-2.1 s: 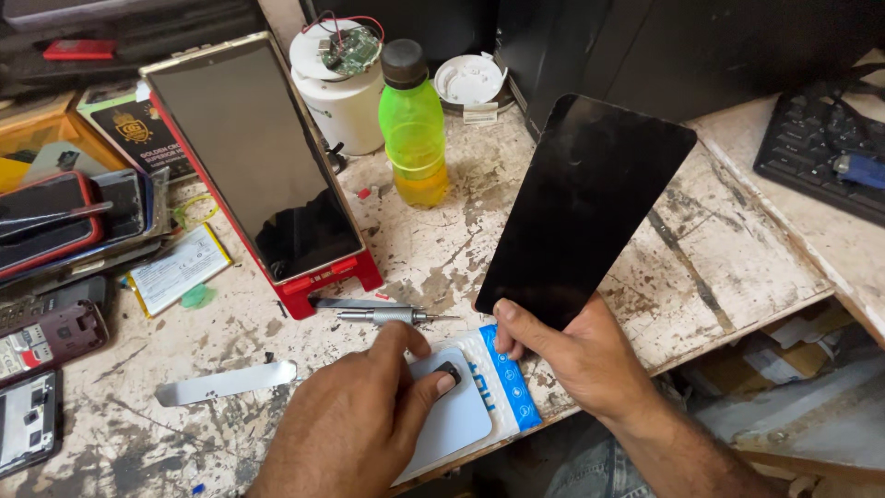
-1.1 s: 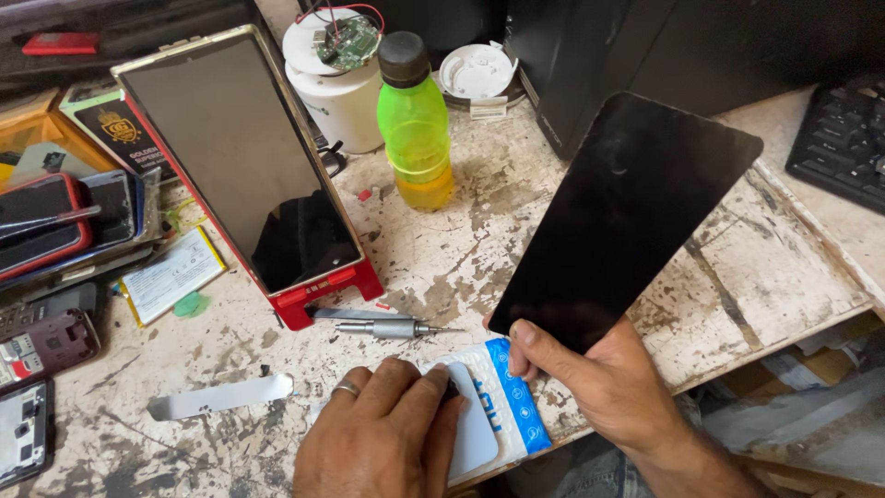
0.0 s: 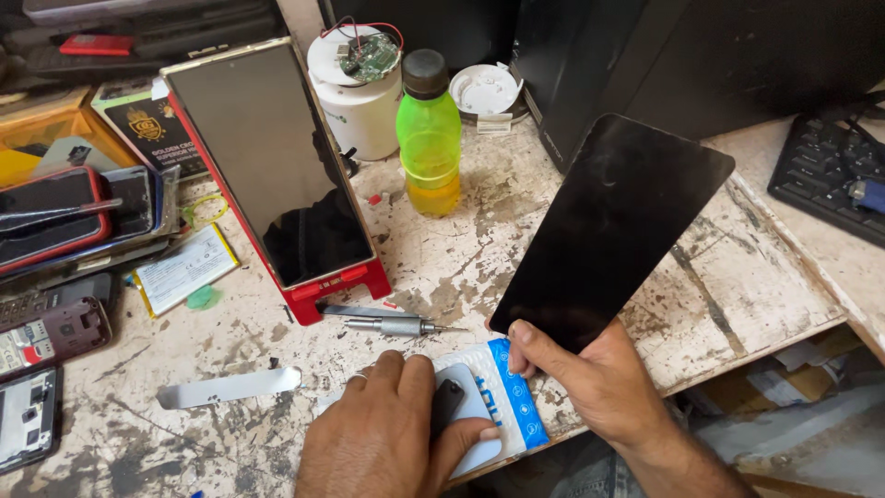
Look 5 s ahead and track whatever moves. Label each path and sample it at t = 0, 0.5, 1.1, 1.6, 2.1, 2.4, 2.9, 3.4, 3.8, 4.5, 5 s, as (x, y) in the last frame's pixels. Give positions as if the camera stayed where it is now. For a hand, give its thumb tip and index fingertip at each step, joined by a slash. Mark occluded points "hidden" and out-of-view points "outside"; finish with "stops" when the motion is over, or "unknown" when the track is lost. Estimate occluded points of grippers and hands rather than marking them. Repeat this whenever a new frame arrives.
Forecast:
black anti-static plastic sheet: (611, 235) (608, 239) (597, 253) (580, 248) (576, 335) (571, 400) (510, 445) (546, 401) (531, 442) (523, 438) (536, 426)
light blue smartphone: (449, 419) (457, 421) (462, 421) (464, 422) (463, 421) (468, 419) (472, 430) (476, 440) (464, 451) (466, 447) (468, 445)
left hand: (487, 434)/(416, 388) (471, 407)/(430, 393) (478, 413)/(432, 406) (478, 411)/(435, 408) (476, 412)/(434, 405) (476, 414)/(439, 403) (454, 421)/(440, 391) (472, 423)/(435, 401) (470, 422)/(436, 394) (459, 417)/(435, 393) (464, 416)/(433, 395)
right hand: (518, 328)/(517, 344) (513, 336)/(510, 347) (512, 348)/(509, 356) (508, 347)/(501, 350) (483, 374)/(482, 361) (479, 387)/(472, 359) (494, 401)/(468, 363) (478, 400)/(472, 355) (504, 390)/(477, 367) (499, 391)/(476, 368) (494, 381)/(475, 363)

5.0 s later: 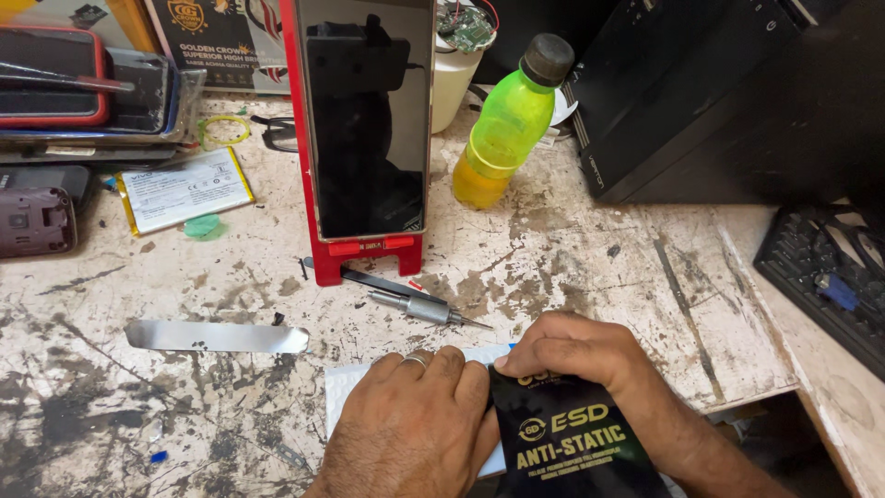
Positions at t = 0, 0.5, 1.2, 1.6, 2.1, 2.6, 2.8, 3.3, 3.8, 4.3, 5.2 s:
black anti-static plastic sheet: (570, 445) (606, 427) (625, 348) (644, 309) (609, 276) (597, 273) (565, 291) (558, 291) stops
light blue smartphone: (492, 454) (501, 442) (496, 438) (496, 422) (489, 426) (489, 427) (488, 430) (502, 438) (505, 439) (500, 428) (491, 421)
left hand: (490, 423)/(460, 395) (500, 427)/(465, 397) (508, 419)/(468, 395) (508, 415)/(468, 393) (504, 411)/(457, 390) (497, 415)/(454, 388) (498, 417)/(458, 388) (505, 424)/(463, 394) (509, 430)/(470, 389) (503, 435)/(462, 391) (496, 427)/(448, 409)
right hand: (527, 392)/(508, 371) (512, 412)/(506, 379) (513, 379)/(511, 368) (526, 363)/(527, 359) (565, 351)/(566, 354) (571, 349)/(620, 265) (570, 365)/(628, 276) outside/(527, 376) outside/(526, 376) (516, 491)/(525, 371) (526, 451)/(515, 369)

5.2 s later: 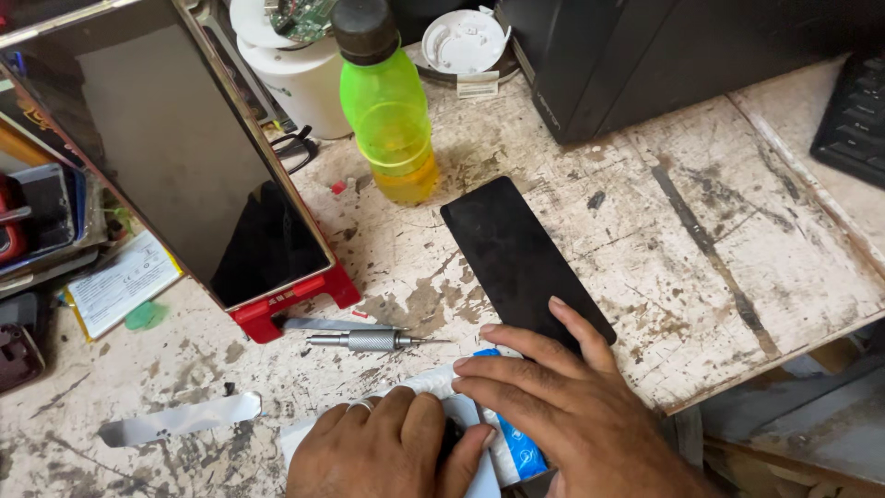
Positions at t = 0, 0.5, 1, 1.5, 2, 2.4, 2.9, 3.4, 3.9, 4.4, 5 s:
left hand: (477, 438)/(422, 428) (471, 449)/(422, 435) (486, 448)/(430, 428) (479, 465)/(425, 441) (491, 474)/(436, 450) (493, 496)/(431, 467) outside/(426, 475) (488, 494)/(433, 475) (484, 491)/(431, 485) (485, 489)/(437, 481) outside/(427, 468)
right hand: (487, 476)/(471, 380) (484, 460)/(466, 379) (478, 481)/(465, 380) (480, 488)/(470, 376) (477, 496)/(465, 374) (478, 497)/(466, 375) outside/(463, 376) outside/(464, 379) outside/(458, 389) outside/(458, 387) outside/(455, 382)

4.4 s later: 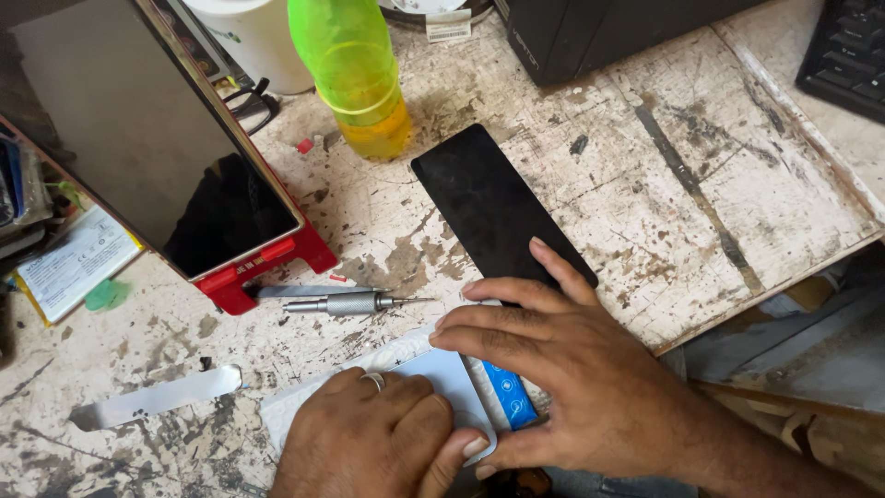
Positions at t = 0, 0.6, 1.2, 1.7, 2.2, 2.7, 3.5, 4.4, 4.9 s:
light blue smartphone: (442, 396) (430, 394) (423, 397) (425, 396) (422, 395) (423, 394) (427, 393) (416, 375) (418, 369)
white bubble mailer with blue strip: (391, 360) (391, 360) (391, 360) (391, 360) (391, 360) (391, 360) (366, 365) (303, 422) (305, 417)
left hand: (474, 446)/(424, 442) (477, 464)/(414, 430) (473, 447)/(415, 422) (474, 440)/(417, 418) (474, 442)/(416, 420) (472, 442)/(414, 423) (470, 435)/(415, 416) (466, 414)/(422, 395) (468, 399)/(419, 388)
right hand: (478, 479)/(440, 346) (477, 460)/(437, 341) (465, 474)/(432, 340) (470, 465)/(435, 340) (469, 468)/(434, 342) (469, 464)/(436, 341) (470, 467)/(436, 333) (525, 400)/(508, 386) (537, 371)/(504, 349)

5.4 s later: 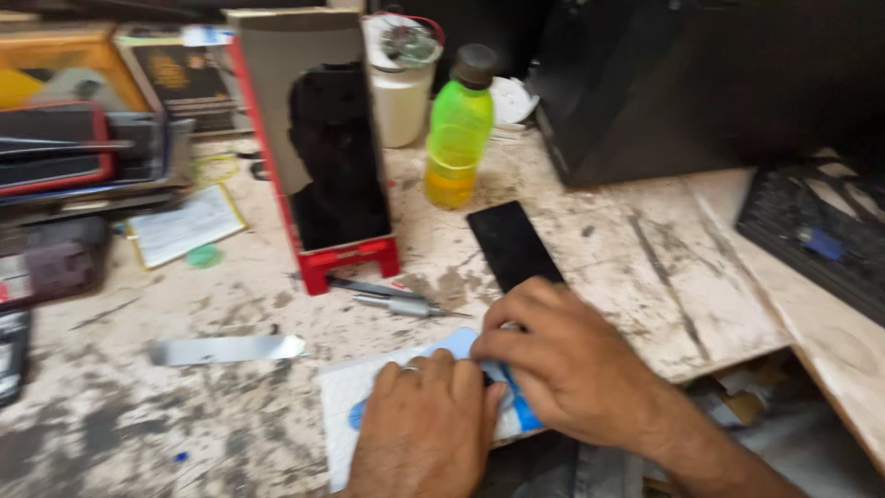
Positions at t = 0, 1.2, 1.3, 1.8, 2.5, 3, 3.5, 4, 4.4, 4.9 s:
light blue smartphone: (454, 353) (476, 358) (476, 359) (477, 358) (474, 358) stops
white bubble mailer with blue strip: (350, 394) (369, 391) stops
thin flat metal pry strip: (227, 350) (610, 412) (605, 418) (592, 417) (568, 403) (585, 393) (572, 402) (556, 394) (558, 395) (560, 381)
right hand: (506, 360)/(476, 349) (579, 403)/(577, 383) (568, 401)/(566, 376) (547, 395)/(553, 386) (533, 389)/(540, 380) (534, 375)/(537, 377) (531, 381)/(535, 373) (536, 368)/(538, 383) (533, 368)/(540, 381) (550, 364)/(548, 373)

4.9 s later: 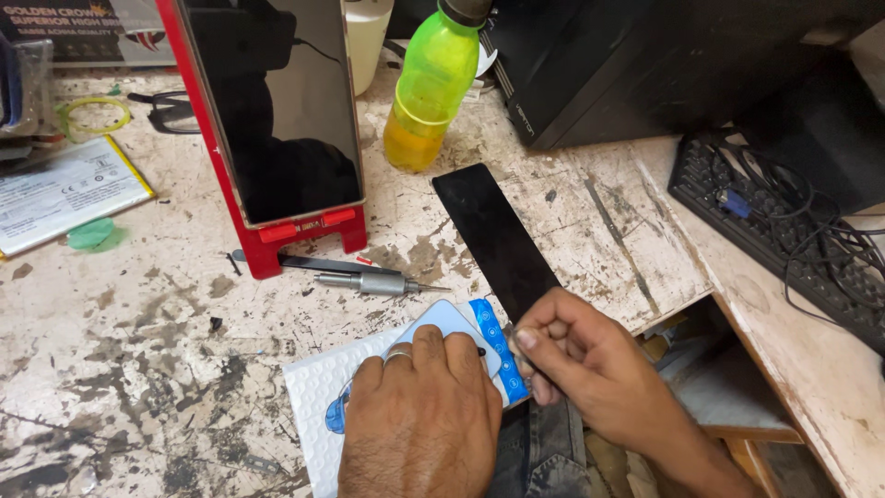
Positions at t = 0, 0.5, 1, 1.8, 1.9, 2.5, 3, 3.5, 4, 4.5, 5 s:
thin flat metal pry strip: (526, 353) (557, 374) (563, 417) (512, 343) (511, 346) (578, 423) (577, 387) (578, 363) (578, 381) (580, 380) (579, 387)
right hand: (523, 337)/(520, 346) (540, 356)/(523, 341) (523, 359)/(513, 351) (520, 361)/(512, 343) (517, 366)/(516, 350) (504, 352)/(512, 352) (505, 346)/(512, 353) (507, 343)/(508, 344) (502, 353)/(512, 358) stops

